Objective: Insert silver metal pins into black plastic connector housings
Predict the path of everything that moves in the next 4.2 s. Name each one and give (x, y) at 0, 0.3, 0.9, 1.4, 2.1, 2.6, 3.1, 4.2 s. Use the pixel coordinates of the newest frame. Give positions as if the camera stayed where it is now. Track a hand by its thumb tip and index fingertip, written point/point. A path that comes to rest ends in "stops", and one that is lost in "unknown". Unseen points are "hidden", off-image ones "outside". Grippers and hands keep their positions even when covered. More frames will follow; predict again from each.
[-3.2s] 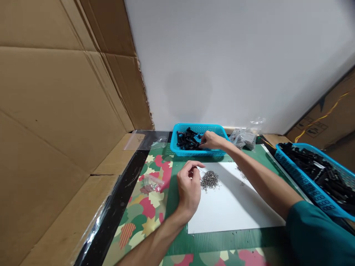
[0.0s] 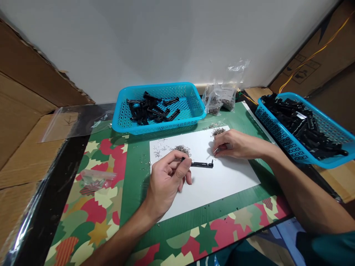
black plastic connector housing: (199, 164) (198, 163) (195, 156) (191, 156) (191, 169) (194, 165) (194, 164) (190, 161)
silver metal pin: hidden hidden hidden hidden (202, 169) (210, 166) (210, 166) (199, 168)
left hand: (192, 157)/(189, 164) (191, 156)/(188, 163) (195, 160)/(188, 157) (195, 162)/(189, 154) (205, 174)/(200, 172) (204, 175)/(197, 174) (197, 166)/(197, 172) (200, 172)/(197, 176)
right hand: (214, 155)/(214, 157) (216, 152)/(215, 154) (216, 155)/(215, 157) (217, 157)/(216, 159) (201, 170)/(201, 171) (202, 172)/(197, 172) (203, 166)/(196, 168) (201, 167)/(200, 170)

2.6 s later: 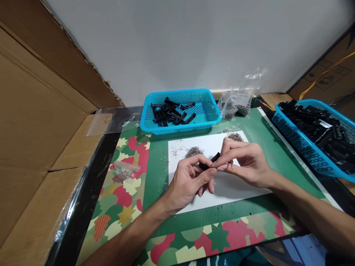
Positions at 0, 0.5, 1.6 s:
silver metal pin: (226, 164) (226, 163) (215, 165)
left hand: (221, 171)/(213, 171) (214, 163)/(213, 169) (215, 170)/(212, 174)

